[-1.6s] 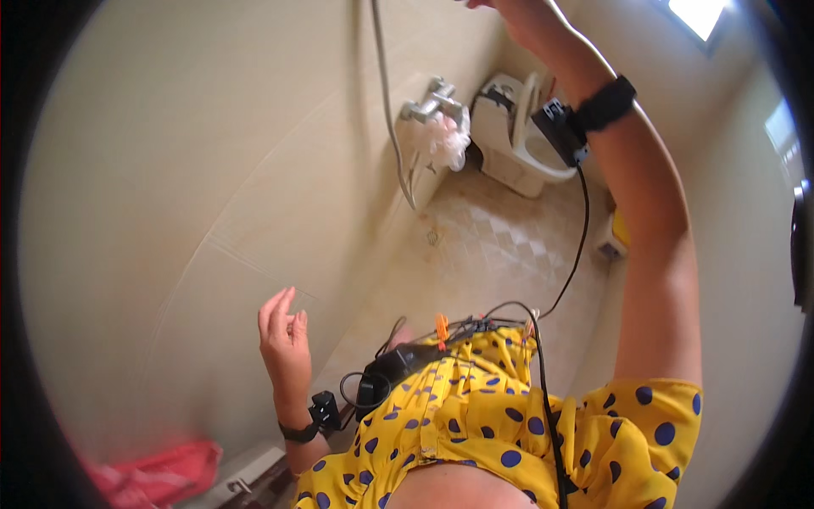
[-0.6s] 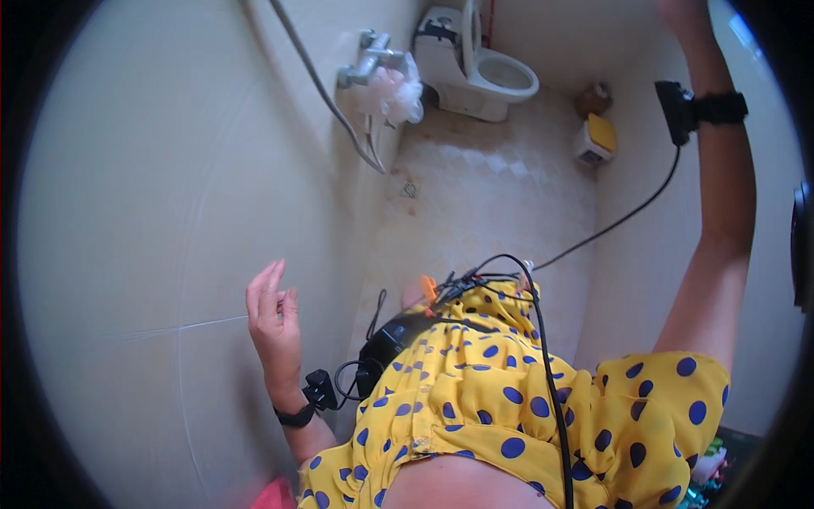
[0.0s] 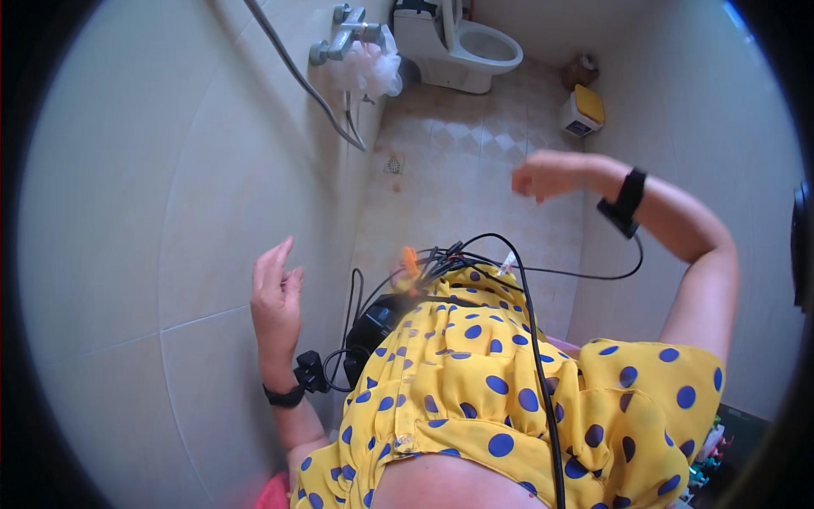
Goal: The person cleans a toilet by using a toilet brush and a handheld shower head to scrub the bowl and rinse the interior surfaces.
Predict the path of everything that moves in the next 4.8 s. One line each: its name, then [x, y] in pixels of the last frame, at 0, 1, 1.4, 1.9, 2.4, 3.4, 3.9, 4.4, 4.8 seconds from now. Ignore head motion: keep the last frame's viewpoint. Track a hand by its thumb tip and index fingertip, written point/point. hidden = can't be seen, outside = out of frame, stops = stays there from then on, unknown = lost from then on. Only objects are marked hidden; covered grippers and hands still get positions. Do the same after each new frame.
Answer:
chrome handheld shower head: hidden hidden hidden hidden hidden [511, 73] [522, 96] [527, 78] [527, 88]
chrome faucet lever: [366, 32] [366, 32] [366, 32] [366, 32] [366, 32] [366, 32] [145, 155] stops
left hand: [297, 273]/[289, 241] [300, 288]/[288, 260] [300, 293]/[284, 272] [298, 295]/[282, 275] [300, 276]/[290, 254] [222, 152]/[212, 151] [181, 178]/[172, 186] [163, 193]/[162, 195] [157, 200]/[154, 197]
right hand: [524, 193]/[523, 196] [439, 158]/[431, 152] unknown

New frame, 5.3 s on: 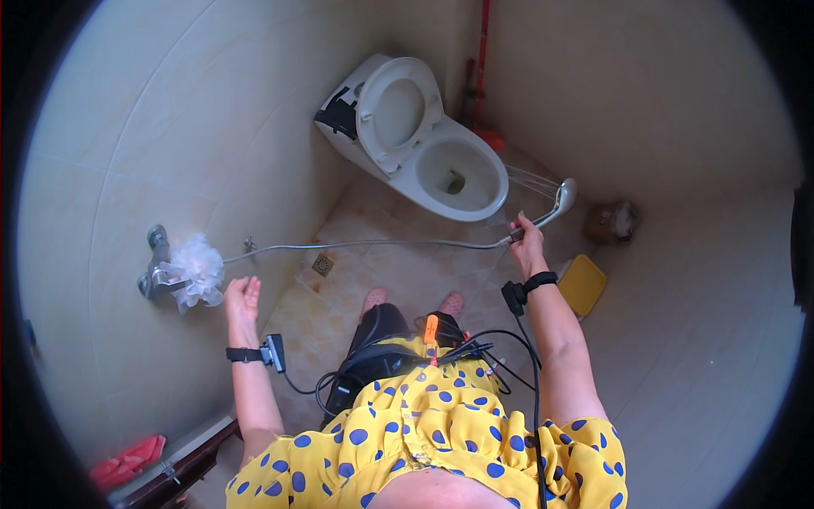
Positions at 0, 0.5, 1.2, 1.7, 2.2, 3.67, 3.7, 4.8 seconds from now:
chrome handheld shower head: [560, 206] [553, 190] [543, 183] [538, 179] [530, 179] [475, 156] [472, 155] [462, 186]
left hand: [243, 280]/[240, 276] [318, 173]/[310, 170] [370, 108]/[371, 94] [365, 97]/[367, 96] [365, 108]/[366, 102] [478, 207]/[478, 200] [476, 204]/[475, 197] [504, 210]/[495, 213]
right hand: [522, 214]/[522, 217] [522, 206]/[524, 209] [512, 205]/[514, 207] [508, 203]/[511, 204] [498, 200]/[502, 204] [468, 199]/[472, 203] [469, 197]/[472, 201] [479, 103]/[483, 94]

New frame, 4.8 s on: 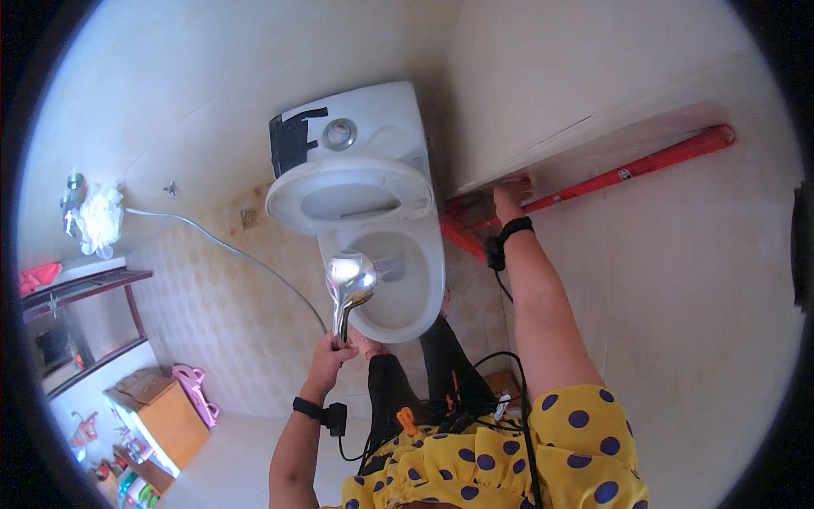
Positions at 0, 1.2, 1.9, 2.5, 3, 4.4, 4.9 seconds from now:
chrome handheld shower head: [348, 288] [338, 297] [338, 296] [340, 286] [336, 293] [337, 295] [331, 303]
red toilet brush with metal shaft: [478, 202] [491, 206] [485, 233] [433, 309] [422, 295] [416, 282] [413, 287]
right hand: [498, 182]/[515, 176] [509, 187]/[517, 176] [494, 214]/[499, 215] [521, 307]/[524, 299] [449, 309]/[455, 303] [434, 295]/[436, 289] [438, 294]/[442, 287]

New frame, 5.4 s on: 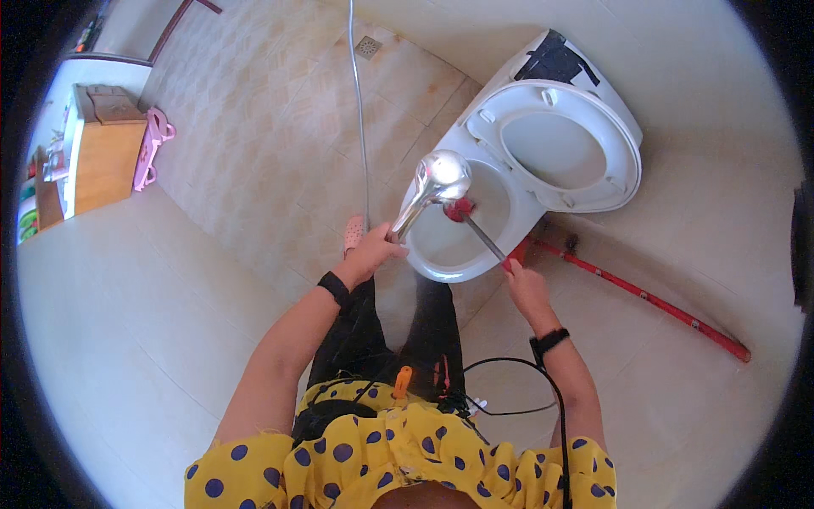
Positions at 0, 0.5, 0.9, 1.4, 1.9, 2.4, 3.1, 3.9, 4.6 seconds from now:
chrome handheld shower head: [436, 185] [448, 188] [458, 188] stops
red toilet brush with metal shaft: [485, 238] [490, 240] [487, 235] [487, 235] [487, 235] [487, 235] [513, 231] [508, 232] [524, 241]
left hand: [406, 251]/[396, 247] [413, 256]/[404, 248] [423, 252]/[414, 242] [424, 255]/[415, 247] [427, 250]/[417, 243] [422, 252]/[414, 241] [414, 240]/[408, 235] stops
right hand: [510, 272]/[512, 271] [540, 270]/[542, 267] [645, 167]/[639, 143] [599, 122]/[593, 92] [594, 123]/[590, 97] [635, 234]/[630, 228] [527, 263]/[534, 265] [528, 273]/[528, 263] [539, 289]/[540, 272]

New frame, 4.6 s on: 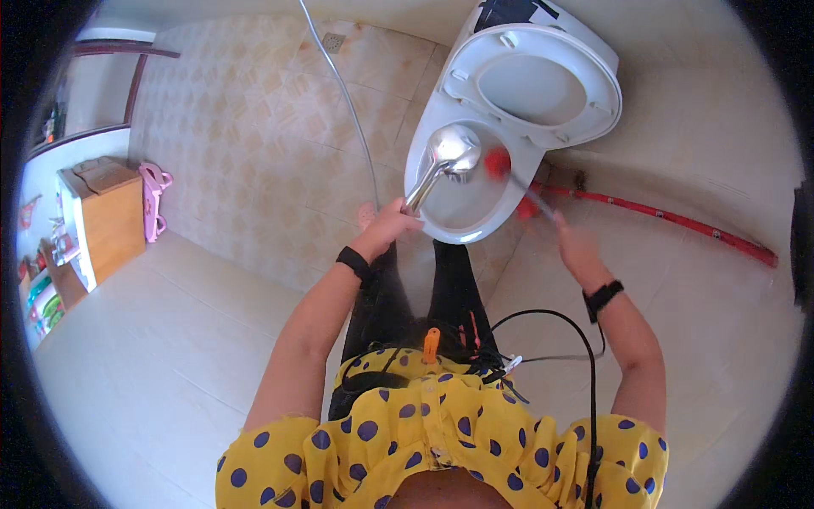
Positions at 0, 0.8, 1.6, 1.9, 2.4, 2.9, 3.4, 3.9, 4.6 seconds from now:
chrome handheld shower head: [446, 158] [447, 152] [453, 136] [450, 141] [459, 146] [453, 155] [461, 159] stops
red toilet brush with metal shaft: [529, 193] [491, 243] [482, 196] [488, 237] [516, 204] [525, 214] [528, 171] [521, 226] [480, 207]
left hand: [423, 225]/[416, 215] [420, 212]/[411, 204] [426, 202]/[423, 189] [426, 202]/[421, 191] [430, 207]/[424, 198] [421, 218]/[418, 208] [426, 224]/[424, 215] [424, 222]/[422, 214] [421, 206]/[416, 196]
right hand: [557, 238]/[554, 221] [520, 276]/[515, 273] [496, 246]/[494, 228] [508, 277]/[506, 272] [526, 261]/[532, 250] [529, 267]/[534, 270] [553, 206]/[551, 193] [550, 258]/[547, 247] [496, 254]/[491, 243]

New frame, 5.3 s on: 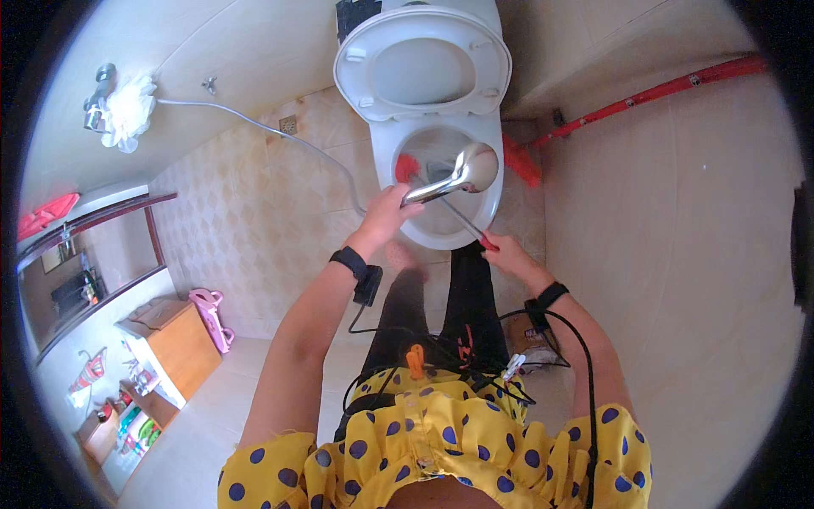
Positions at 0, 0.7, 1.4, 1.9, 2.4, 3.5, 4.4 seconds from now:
chrome handheld shower head: [463, 176] [458, 175] [442, 154] [428, 141] [420, 137] [422, 142] [423, 147]
red toilet brush with metal shaft: [454, 211] [458, 202] [429, 153] [463, 143] [414, 133] [409, 130] [409, 141]
left hand: [419, 206]/[410, 198] [414, 217]/[403, 210] [405, 211]/[396, 207] [402, 207]/[394, 205] [406, 204]/[400, 204] [419, 215]/[402, 215] [421, 219]/[407, 220]
right hand: [487, 252]/[484, 241] [509, 255]/[507, 234] [517, 184]/[507, 167] [537, 162]/[528, 145] [505, 139]/[497, 124] [502, 136]/[495, 121] [489, 162]/[479, 143]

